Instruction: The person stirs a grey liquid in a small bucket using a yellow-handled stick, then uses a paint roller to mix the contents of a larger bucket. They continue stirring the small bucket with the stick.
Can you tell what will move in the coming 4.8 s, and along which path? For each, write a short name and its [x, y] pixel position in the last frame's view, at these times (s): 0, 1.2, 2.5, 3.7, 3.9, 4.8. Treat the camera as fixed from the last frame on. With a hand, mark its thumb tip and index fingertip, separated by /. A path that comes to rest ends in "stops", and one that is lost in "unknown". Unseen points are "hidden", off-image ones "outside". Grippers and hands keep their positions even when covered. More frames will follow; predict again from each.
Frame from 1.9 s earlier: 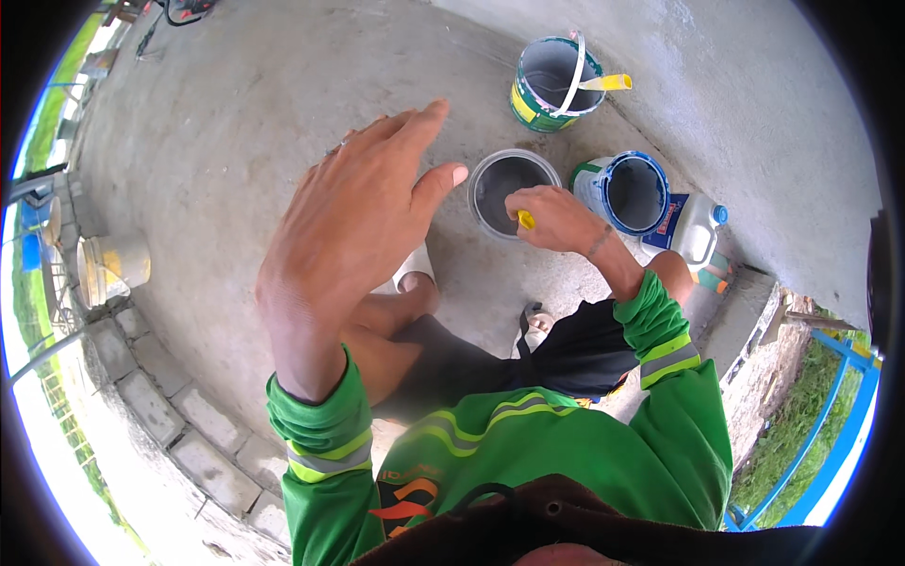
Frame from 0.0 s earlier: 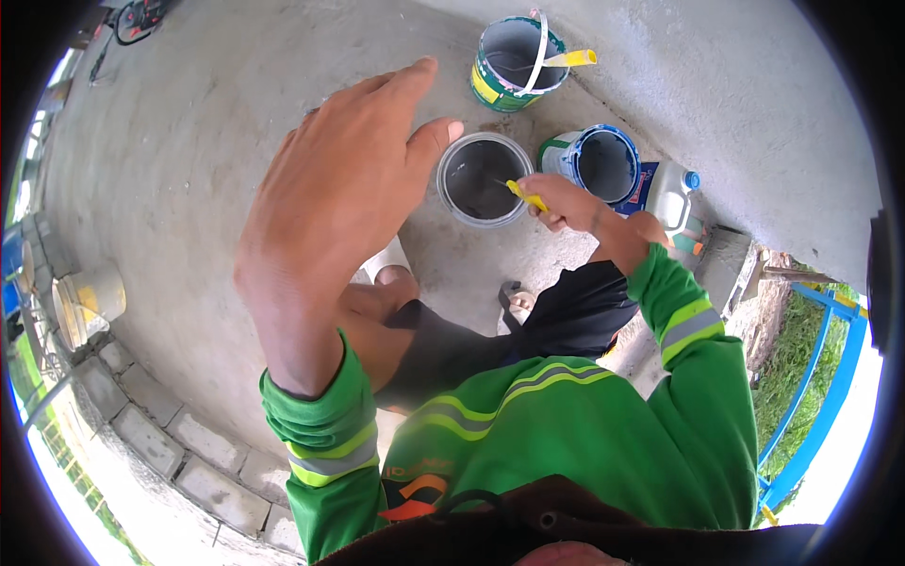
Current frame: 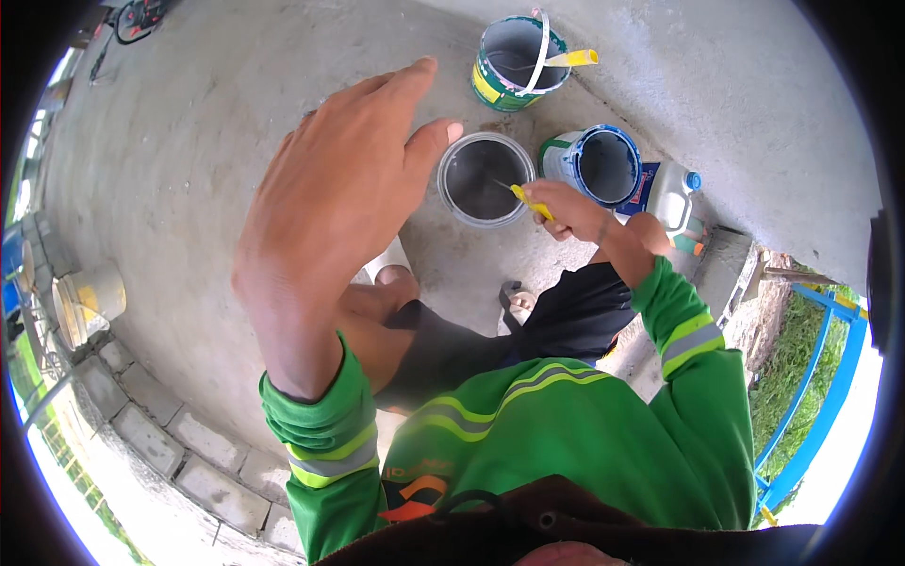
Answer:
yellow-handled mini paint roller: [518, 191] [488, 186] [522, 188] [503, 205] [512, 177] [499, 201]
left hand: [442, 123]/[414, 67] [424, 137]/[392, 78] [429, 140]/[393, 83] [413, 129]/[377, 76] [410, 129]/[374, 81] [399, 129]/[367, 86]
right hand: [531, 196]/[525, 204] [504, 198]/[500, 194] [541, 202]/[533, 189] [521, 208]/[511, 204] [529, 184]/[526, 182] [516, 207]/[505, 197]

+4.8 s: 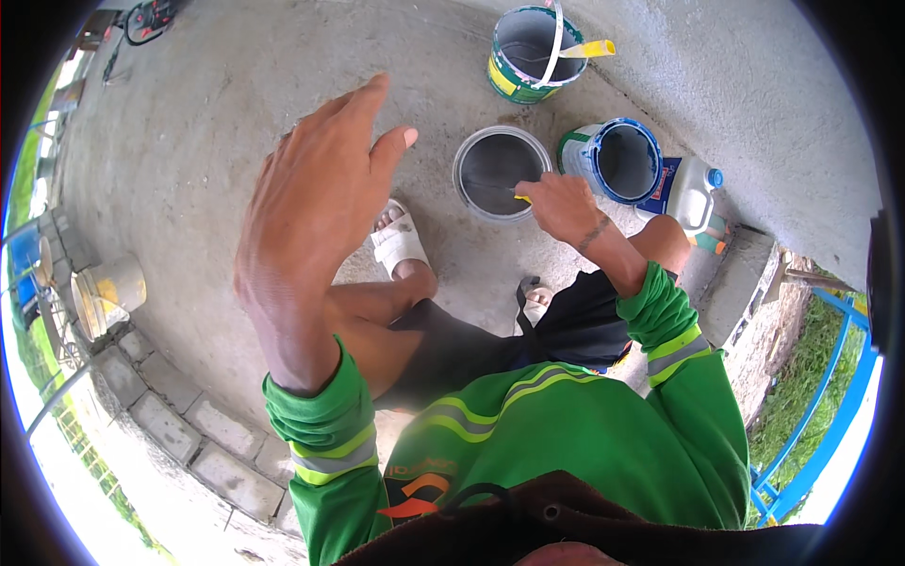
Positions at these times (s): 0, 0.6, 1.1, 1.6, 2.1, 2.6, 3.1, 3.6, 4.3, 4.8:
yellow-handled mini paint roller: [516, 195] [527, 184] [526, 183] [537, 171] [521, 177] [503, 170] [525, 184] [502, 171] [524, 181] [507, 190]
left hand: [400, 129]/[368, 85] [414, 130]/[380, 80] [419, 131]/[384, 82] [421, 132]/[389, 81] [416, 135]/[381, 84] [440, 132]/[404, 77] [432, 135]/[396, 85] [430, 135]/[395, 85] [436, 134]/[400, 84] [443, 133]/[406, 83]
right hand: [533, 202]/[522, 192] [540, 197]/[531, 183] [536, 193]/[530, 182] [547, 177]/[553, 177] [536, 196]/[531, 184] [516, 187]/[517, 184] [534, 178]/[542, 179] [515, 187]/[514, 185] [538, 192]/[535, 188] [525, 204]/[523, 202]

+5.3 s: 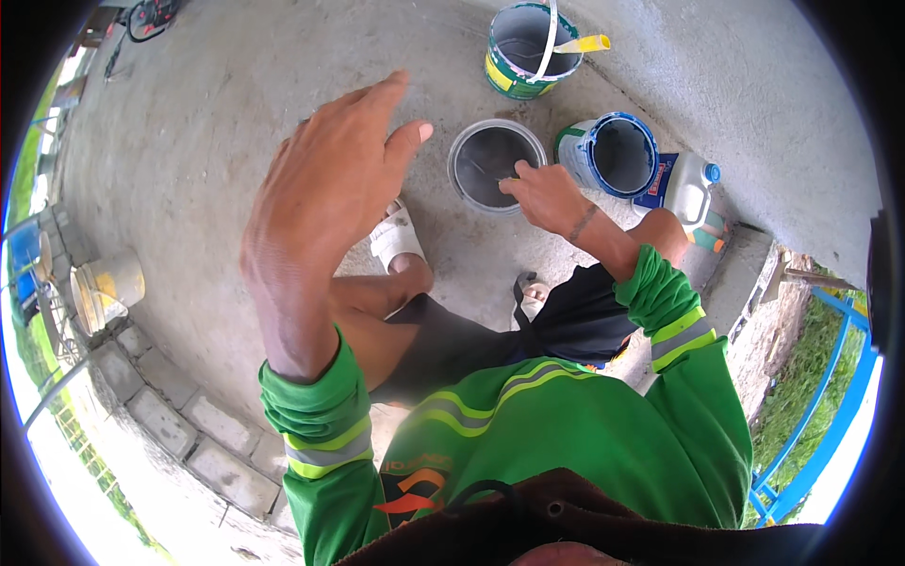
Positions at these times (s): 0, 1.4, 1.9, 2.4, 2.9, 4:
yellow-handled mini paint roller: [501, 184] [507, 173] [503, 184] [512, 182] [522, 168] hidden
left hand: [409, 124]/[386, 85] [406, 123]/[383, 85] [406, 125]/[384, 86] [402, 124]/[379, 85] [416, 120]/[385, 77] [427, 121]/[397, 80]
right hand: [520, 193]/[510, 188] [518, 185]/[515, 179] [525, 196]/[516, 188] [531, 190]/[523, 186] [538, 178]/[528, 170] [524, 182]/[523, 181]

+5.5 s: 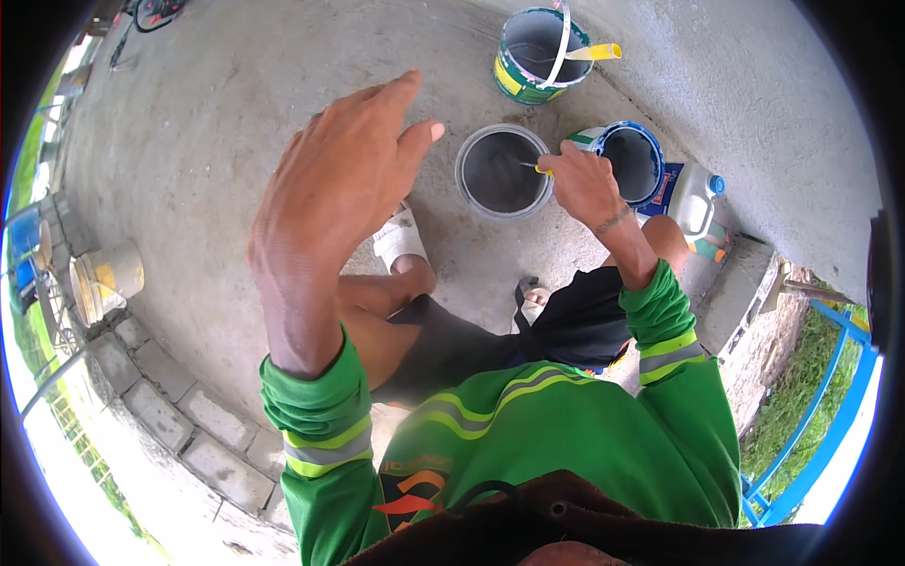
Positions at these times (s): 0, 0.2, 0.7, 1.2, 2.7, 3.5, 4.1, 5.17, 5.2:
yellow-handled mini paint roller: [536, 167] [517, 167] [527, 160] [536, 177] [533, 184] [506, 167] [523, 170] [497, 188] [500, 190]
left hand: [432, 126]/[404, 85] [422, 125]/[399, 89] [450, 128]/[420, 83] [436, 121]/[406, 78] [434, 126]/[406, 82] [425, 132]/[394, 90] [411, 131]/[379, 91] [433, 156]/[382, 91] [432, 154]/[380, 93]
right hand: [559, 174]/[545, 168] [533, 183]/[519, 179] [550, 182]/[540, 172] [544, 177]/[545, 171] [541, 183]/[546, 186] [520, 182]/[518, 182] [545, 177]/[535, 175] [514, 205]/[513, 202] [513, 213]/[512, 210]

